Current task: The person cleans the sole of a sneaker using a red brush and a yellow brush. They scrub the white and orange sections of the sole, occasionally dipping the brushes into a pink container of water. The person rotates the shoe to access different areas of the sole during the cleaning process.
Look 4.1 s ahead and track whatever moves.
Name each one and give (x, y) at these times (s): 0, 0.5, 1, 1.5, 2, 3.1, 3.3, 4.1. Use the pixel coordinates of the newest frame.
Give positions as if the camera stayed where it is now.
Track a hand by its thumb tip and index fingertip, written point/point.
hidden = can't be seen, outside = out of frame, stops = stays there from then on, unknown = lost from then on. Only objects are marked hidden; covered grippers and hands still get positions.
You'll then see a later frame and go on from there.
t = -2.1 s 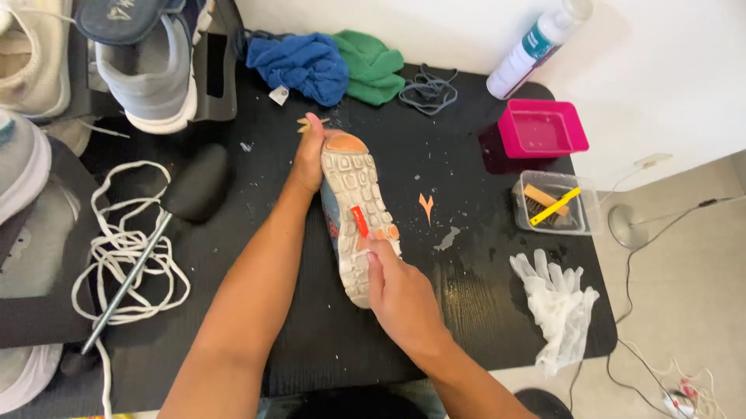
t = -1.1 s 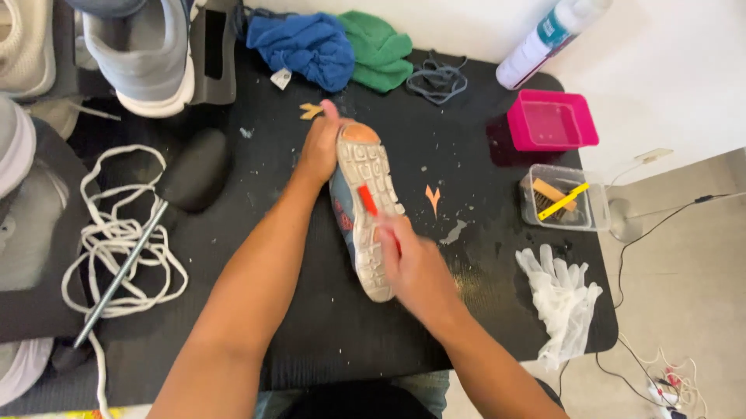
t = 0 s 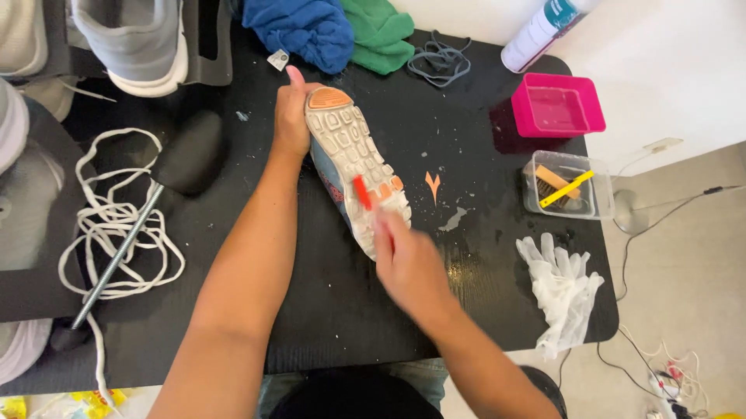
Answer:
blue sneaker with white and orange sole: (354, 172) (360, 170) (333, 177) stops
red brush: (369, 207) (390, 144) (362, 158) (349, 168) (352, 172) (350, 176) (356, 173) (355, 180)
left hand: (292, 69)/(335, 110) (327, 73)/(344, 103) (351, 51)/(362, 101) (366, 68)/(365, 102) (368, 71)/(364, 107) (370, 68)/(362, 108) (371, 70)/(364, 110) (369, 66)/(369, 113)
right hand: (379, 229)/(372, 225) (403, 146)/(403, 159) (364, 159)/(356, 154) (353, 176)/(359, 185) (349, 177)/(357, 189) (347, 183)/(352, 185) (355, 178)/(357, 182) (354, 186)/(355, 189)

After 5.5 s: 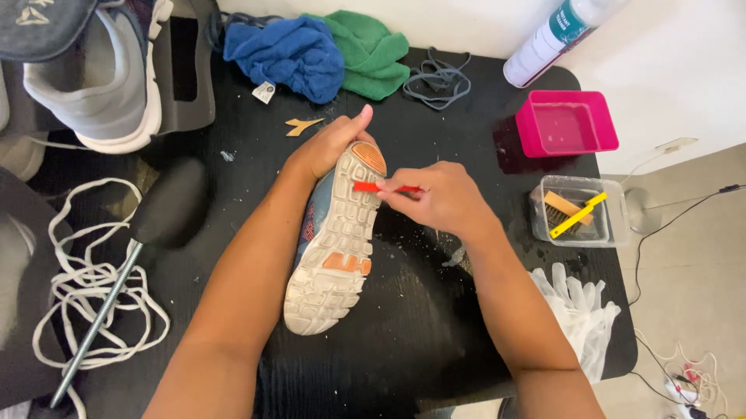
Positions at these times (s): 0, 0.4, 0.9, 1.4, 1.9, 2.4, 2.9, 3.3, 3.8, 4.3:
blue sneaker with white and orange sole: (336, 239) (335, 239) (334, 240) (332, 243) (330, 242) (328, 240) (326, 235) (326, 234) (327, 233) (375, 200)
red brush: (388, 189) (388, 199) (391, 191) (399, 176) (395, 206) (395, 184) (393, 184) (391, 198) (392, 172) (454, 163)
left hand: (374, 109)/(387, 161) (373, 108)/(382, 163) (374, 111)/(381, 166) (371, 110)/(383, 166) (365, 107)/(382, 159) (358, 106)/(377, 156) (335, 95)/(373, 152) (333, 93)/(369, 151) (330, 91)/(370, 149) (317, 73)/(365, 108)
right hand: (385, 190)/(395, 195) (381, 199)/(390, 210) (385, 193)/(394, 200) (396, 182)/(402, 187) (382, 215)/(390, 214) (387, 189)/(394, 191) (380, 188)/(386, 190) (378, 205)/(386, 201) (382, 178)/(390, 176) (421, 184)/(454, 182)

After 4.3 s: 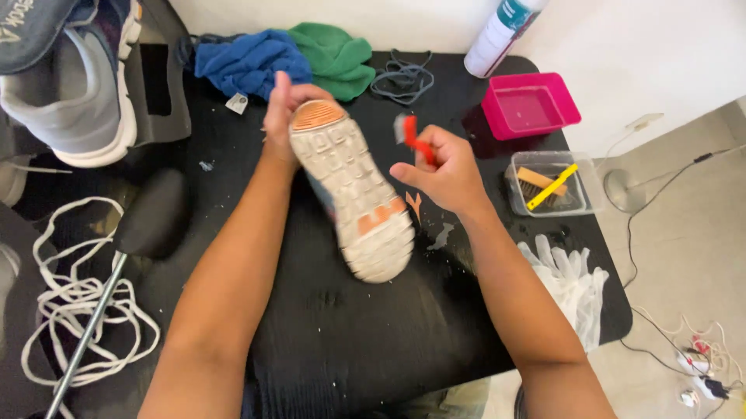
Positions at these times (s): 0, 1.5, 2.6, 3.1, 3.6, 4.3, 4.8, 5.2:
blue sneaker with white and orange sole: (352, 192) (428, 271) (424, 262) (454, 239) (480, 213) (497, 204) (486, 206) (481, 205)
red brush: (420, 144) (460, 214) (459, 209) (486, 171) (540, 156) (575, 157) (564, 159) (552, 156)
left hand: (281, 76)/(331, 105) (362, 233)/(291, 204) (348, 239)/(324, 188) (391, 287)/(383, 241) (398, 288)/(388, 251) (380, 151)/(428, 168) (465, 225)/(438, 203) (464, 241)/(421, 192)
right hand: (391, 168)/(423, 163) (423, 246)/(453, 213) (428, 239)/(455, 210) (434, 223)/(483, 181) (477, 184)/(523, 164) (512, 167)/(546, 153) (501, 172)/(534, 155) (484, 174)/(530, 157)

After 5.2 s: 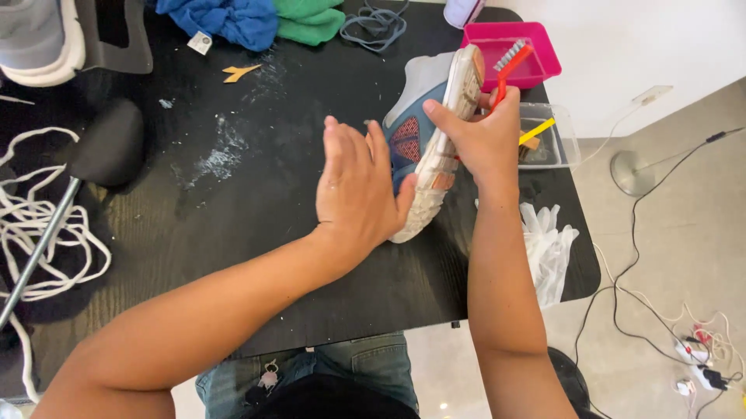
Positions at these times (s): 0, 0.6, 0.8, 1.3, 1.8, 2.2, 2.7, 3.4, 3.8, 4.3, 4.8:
blue sneaker with white and orange sole: (432, 140) (361, 169) (332, 165) (316, 152) (290, 169) (298, 179) (302, 175) (308, 169) (310, 175) stops
red brush: (502, 84) (433, 112) (535, 93) (550, 152) (441, 108) (357, 161) (367, 141) (365, 148) (366, 148) (360, 140) (363, 134)
left hand: (413, 177)/(370, 124) (374, 155)/(352, 131) (325, 141)/(329, 129) (316, 136)/(323, 119) (300, 154)/(300, 132) (317, 168)/(306, 139) (316, 164)/(299, 139) (315, 157)/(291, 137) (319, 160)/(298, 138) (325, 167)/(292, 108) (322, 167)/(295, 108)
right hand: (431, 102)/(485, 90) (432, 84)/(416, 112) (548, 89)/(534, 114) (562, 162)/(562, 150) (424, 109)/(429, 99) (347, 161)/(355, 163) (346, 141)/(358, 145) (344, 142)/(350, 140) (357, 152)/(356, 148) (346, 140)/(347, 140) (349, 122)/(353, 137)

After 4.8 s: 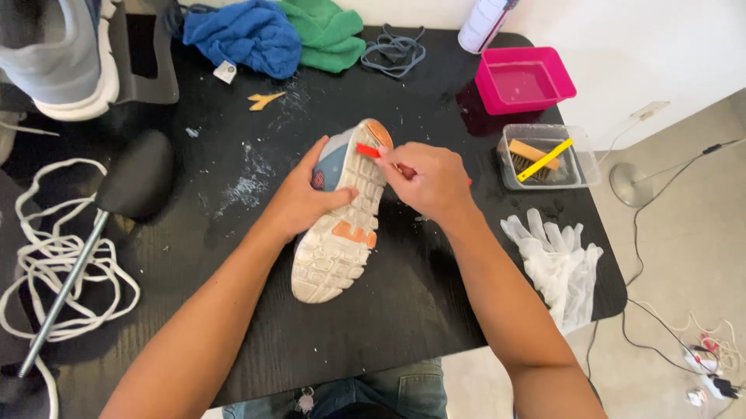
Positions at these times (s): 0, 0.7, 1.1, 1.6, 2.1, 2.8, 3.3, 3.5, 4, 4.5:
red brush: (399, 166) (399, 153) (406, 161) (398, 163) (424, 155) (431, 166) (432, 169) (412, 152) (412, 151) (420, 158)
left hand: (358, 200)/(326, 140) (358, 202)/(329, 143) (360, 207)/(334, 145) (358, 204)/(335, 145) (359, 211)/(342, 151) (361, 214)/(345, 151) (360, 214)/(345, 155) (357, 217)/(345, 159) stops
right hand: (384, 155)/(388, 169) (383, 151)/(382, 155) (390, 156)/(393, 168) (382, 164)/(384, 164) (415, 154)/(412, 144) (426, 167)/(425, 173) (426, 173)/(423, 176) (395, 151)/(395, 152) (397, 153)/(396, 152) (407, 160)/(406, 156)

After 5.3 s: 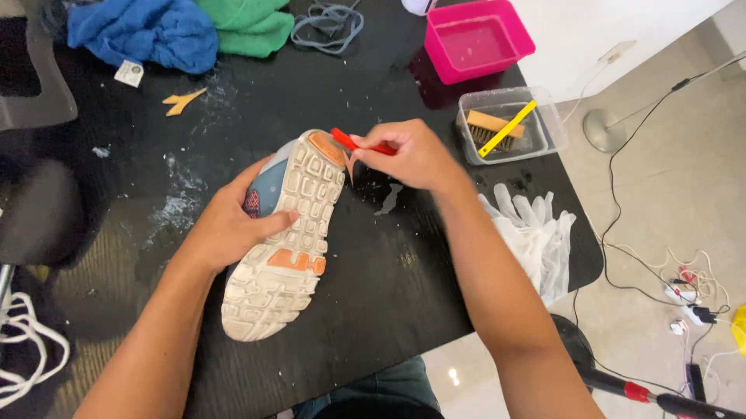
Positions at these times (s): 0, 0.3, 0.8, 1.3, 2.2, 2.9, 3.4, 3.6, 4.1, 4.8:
red brush: (369, 147) (348, 137) (350, 141) (351, 142) (340, 143) (369, 155) (376, 157) (429, 113) (548, 146) (510, 97)
left hand: (299, 223)/(280, 163) (300, 225)/(281, 167) (300, 223)/(280, 165) (301, 223)/(279, 164) (304, 220)/(271, 161) (302, 216)/(268, 157) (303, 216)/(265, 158) (301, 216)/(262, 155) (293, 208)/(264, 153) (301, 215)/(262, 153)
right hand: (358, 155)/(357, 150) (332, 140)/(331, 134) (337, 143)/(330, 142) (337, 144)/(332, 145) (319, 141)/(318, 148) (360, 162)/(354, 157) (366, 165)/(359, 157) (425, 116)/(419, 98) (548, 148)/(541, 134) (506, 95)/(505, 85)

